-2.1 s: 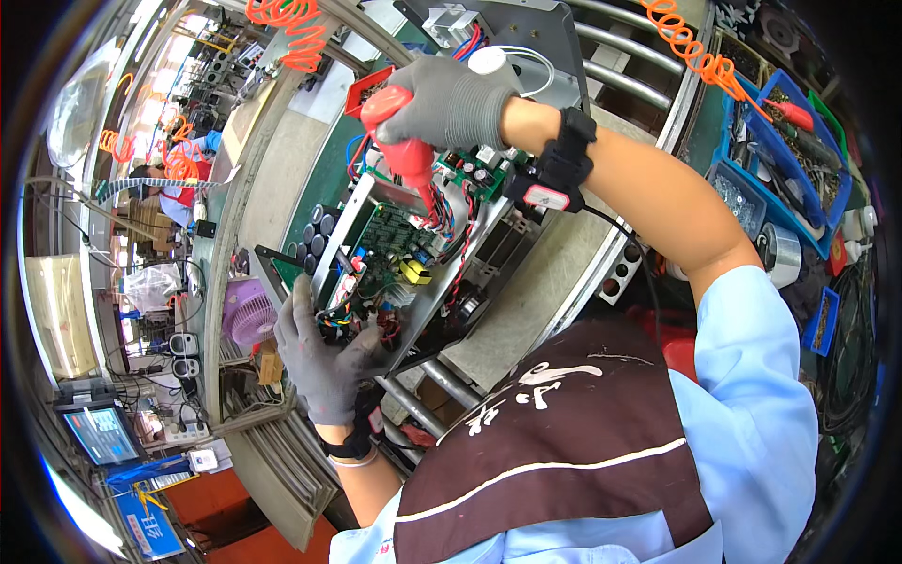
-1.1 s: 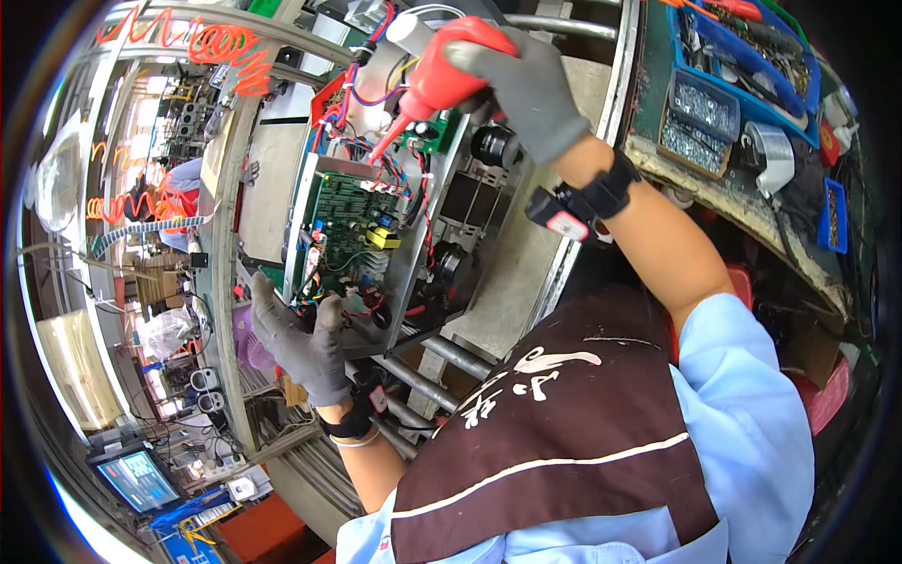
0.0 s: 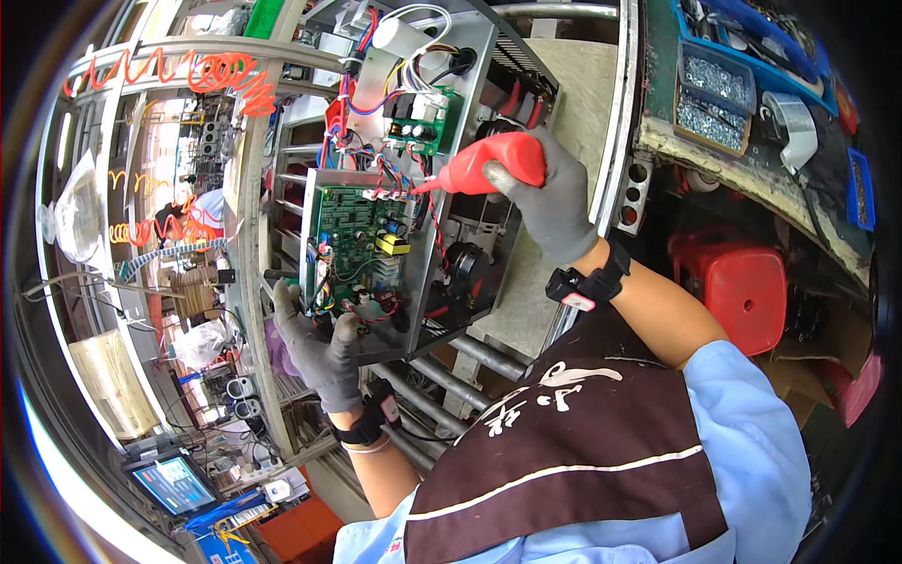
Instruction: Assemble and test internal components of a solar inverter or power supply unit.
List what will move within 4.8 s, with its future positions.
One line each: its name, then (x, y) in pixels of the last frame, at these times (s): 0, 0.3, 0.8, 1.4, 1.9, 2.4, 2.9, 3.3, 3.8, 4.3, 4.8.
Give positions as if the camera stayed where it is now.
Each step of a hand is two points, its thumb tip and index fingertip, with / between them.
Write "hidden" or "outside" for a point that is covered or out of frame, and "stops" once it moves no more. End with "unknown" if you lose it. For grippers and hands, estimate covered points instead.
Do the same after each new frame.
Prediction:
red squeeze bottle with nozzle: (488, 165) (480, 157) (502, 183) (448, 271) (479, 211) (463, 282) (466, 280) (495, 232) (500, 241) (532, 258) (590, 259)
left hand: (355, 317)/(279, 285) (358, 314)/(281, 284) (363, 315)/(282, 283) (355, 314)/(279, 280) (349, 310)/(278, 277) (345, 312)/(278, 276) (343, 299)/(278, 270) (346, 295)/(282, 268) (355, 296)/(284, 269) (342, 299)/(280, 272) (350, 306)/(280, 268)
right hand: (485, 168)/(501, 152) (479, 155)/(492, 136) (501, 189)/(517, 165) (459, 291)/(462, 279) (471, 218)/(490, 201) (474, 295)/(476, 274) (471, 287)/(481, 280) (496, 233)/(507, 226) (506, 242)/(518, 226) (550, 249)/(539, 237) (604, 244)/(593, 252)

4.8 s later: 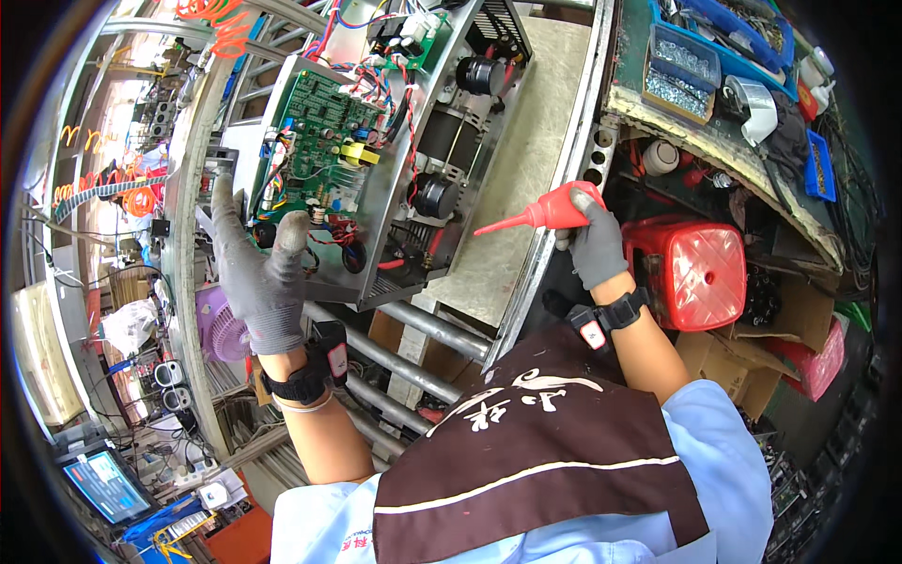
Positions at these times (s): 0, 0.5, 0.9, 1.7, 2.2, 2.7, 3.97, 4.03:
red squeeze bottle with nozzle: (562, 207) (482, 232) (471, 239) (457, 248) (448, 246) (417, 240) (581, 206) (600, 186)
left hand: (303, 209)/(222, 180) (305, 214)/(224, 185) (296, 217)/(220, 189) (296, 222)/(215, 196) (281, 199)/(241, 168) (270, 178)/(233, 152) (314, 242)/(228, 205) (321, 241)/(231, 205)
right hand: (578, 191)/(565, 200) (483, 223)/(489, 220) (466, 240)/(479, 230) (449, 250)/(467, 240) (441, 255)/(458, 232) (422, 254)/(426, 235) (593, 201)/(582, 201) (621, 176)/(602, 179)

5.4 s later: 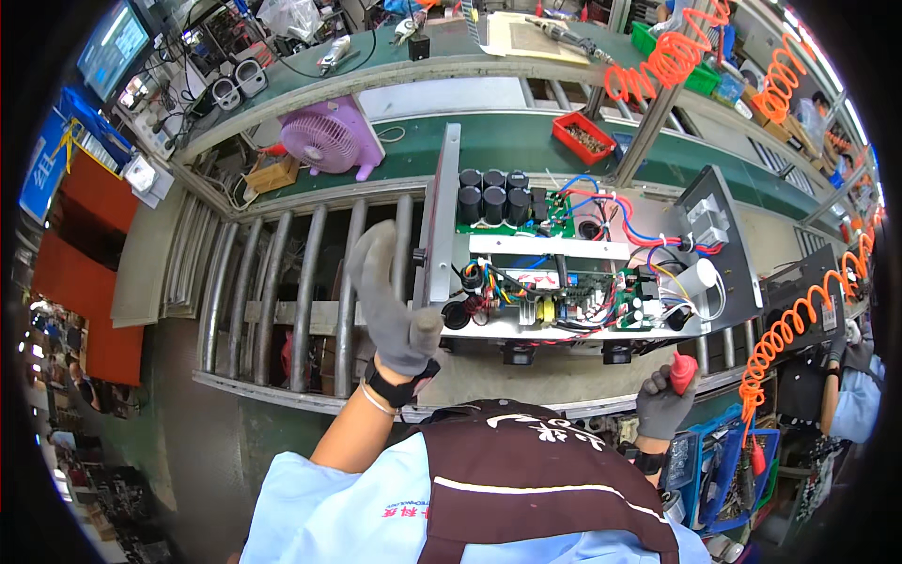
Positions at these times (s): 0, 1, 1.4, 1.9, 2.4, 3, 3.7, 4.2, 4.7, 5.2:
red squeeze bottle with nozzle: (682, 372) (663, 406) (652, 422) (646, 421) (643, 420) stops
left hand: (446, 322)/(384, 232) (461, 271)/(464, 234) (441, 263)/(457, 230) (453, 272)/(462, 225) (443, 261)/(458, 230) (449, 257)/(461, 229) (441, 285)/(445, 222) (442, 289)/(465, 227) (457, 268)/(495, 208) (448, 250)/(450, 203)
right hand: (701, 370)/(676, 363) (684, 410)/(664, 397) (674, 431)/(656, 415) (670, 430)/(649, 414) (666, 428)/(647, 414) (660, 421)/(640, 406) (658, 420)/(637, 407) (656, 423)/(636, 409) stops

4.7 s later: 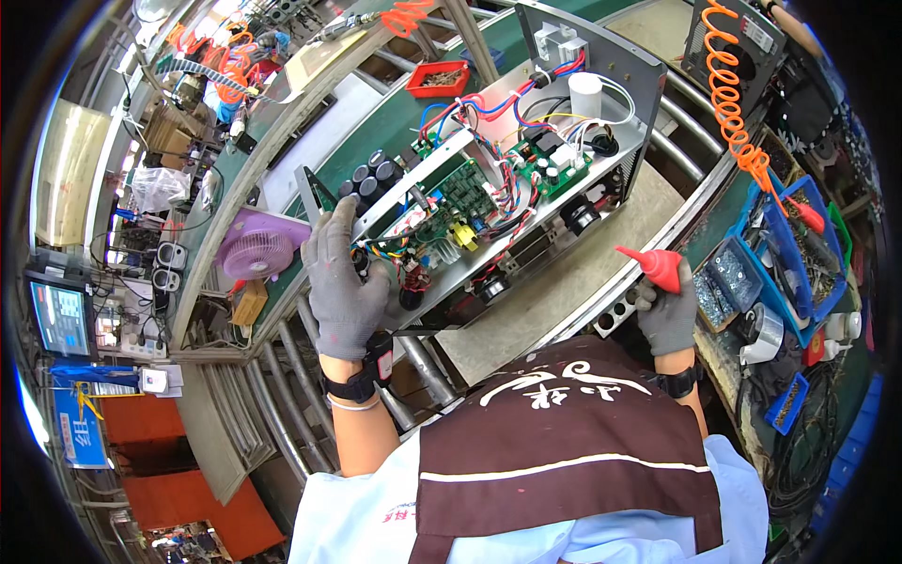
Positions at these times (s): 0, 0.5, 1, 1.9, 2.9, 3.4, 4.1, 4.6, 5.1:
red squeeze bottle with nozzle: (658, 268) (656, 264) (661, 267) (596, 231) (585, 125) (509, 106) (537, 112) (562, 190) (573, 167)
left hand: (365, 264)/(347, 200) (329, 259)/(308, 227) (323, 261)/(317, 237) (358, 250)/(356, 225) (356, 254)/(351, 226) unknown
right hand: (686, 259)/(659, 260) (686, 255)/(657, 255) (689, 260)/(659, 257) (592, 241)/(613, 227) (579, 117)/(598, 102) (498, 110)/(501, 88) (530, 121)/(534, 94) (574, 200)/(578, 183) (566, 172)/(580, 156)

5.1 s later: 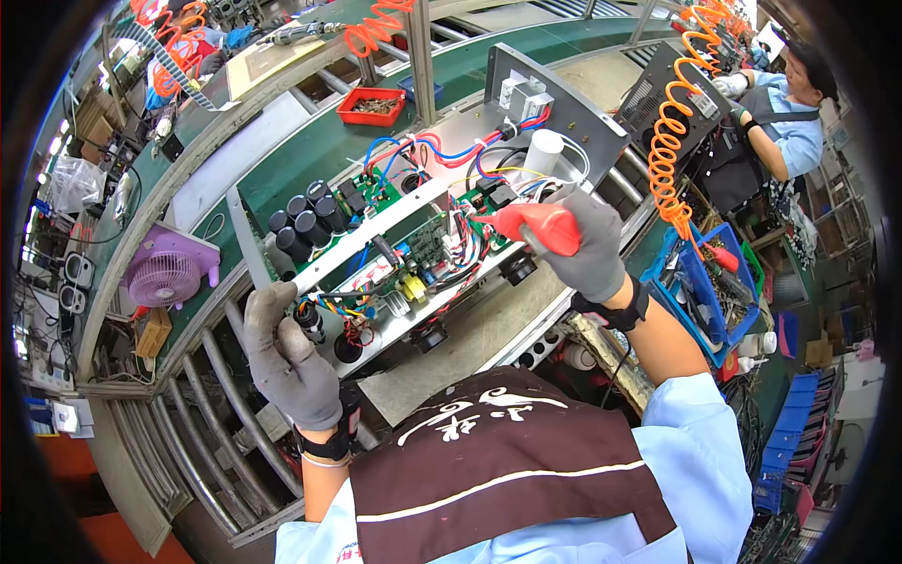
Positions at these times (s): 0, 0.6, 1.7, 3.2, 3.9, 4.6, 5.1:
red squeeze bottle with nozzle: (536, 226) (513, 157) (456, 147) (591, 255) (604, 249) (592, 233) (582, 237)
left hand: (284, 321)/(268, 286) (286, 324)/(278, 292) (285, 326)/(275, 295) (265, 321)/(258, 290) (258, 337)/(244, 302) (250, 349)/(232, 315) (259, 358)/(244, 324)
right hand: (526, 230)/(545, 216) (505, 162)/(518, 142) (449, 151)/(449, 124) (587, 255)/(606, 254) (606, 245)/(613, 244) (593, 231)/(599, 228) (590, 236)/(589, 234)

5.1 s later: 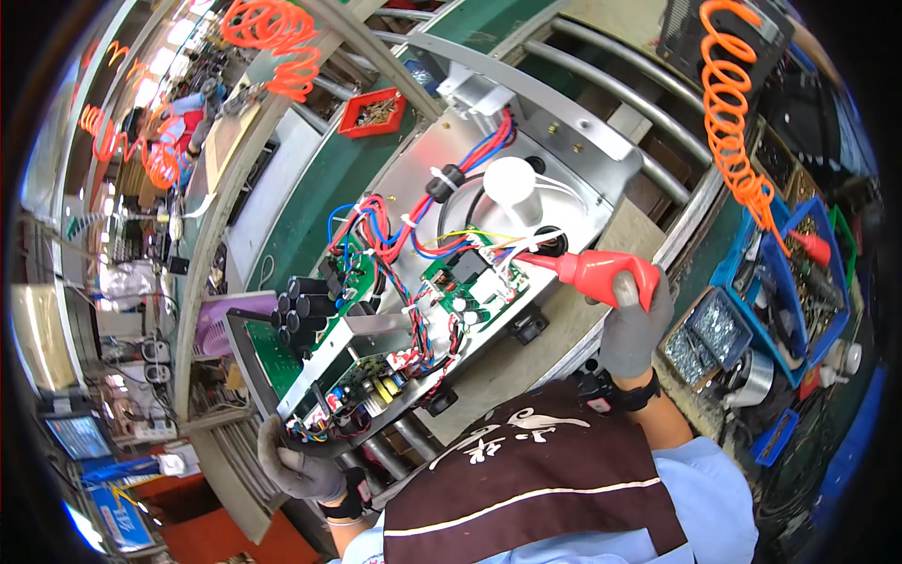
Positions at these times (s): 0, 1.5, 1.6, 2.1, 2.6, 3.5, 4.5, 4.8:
red squeeze bottle with nozzle: (606, 276) (589, 266) (587, 266) (586, 260) (582, 255) (628, 309) (710, 349) (740, 328)
left hand: (276, 456)/(261, 431) (286, 455)/(276, 425) (286, 455)/(276, 425) (285, 450)/(276, 422) (284, 446)/(274, 420) (272, 429)/(261, 402) (289, 432)/(269, 411) (291, 440)/(269, 419)
right hand: (615, 277)/(619, 267) (609, 269)/(609, 250) (609, 267)/(608, 249) (603, 259)/(603, 243) (596, 253)/(602, 242) (629, 314)/(643, 313) (733, 363)/(719, 352) (755, 334)/(745, 333)

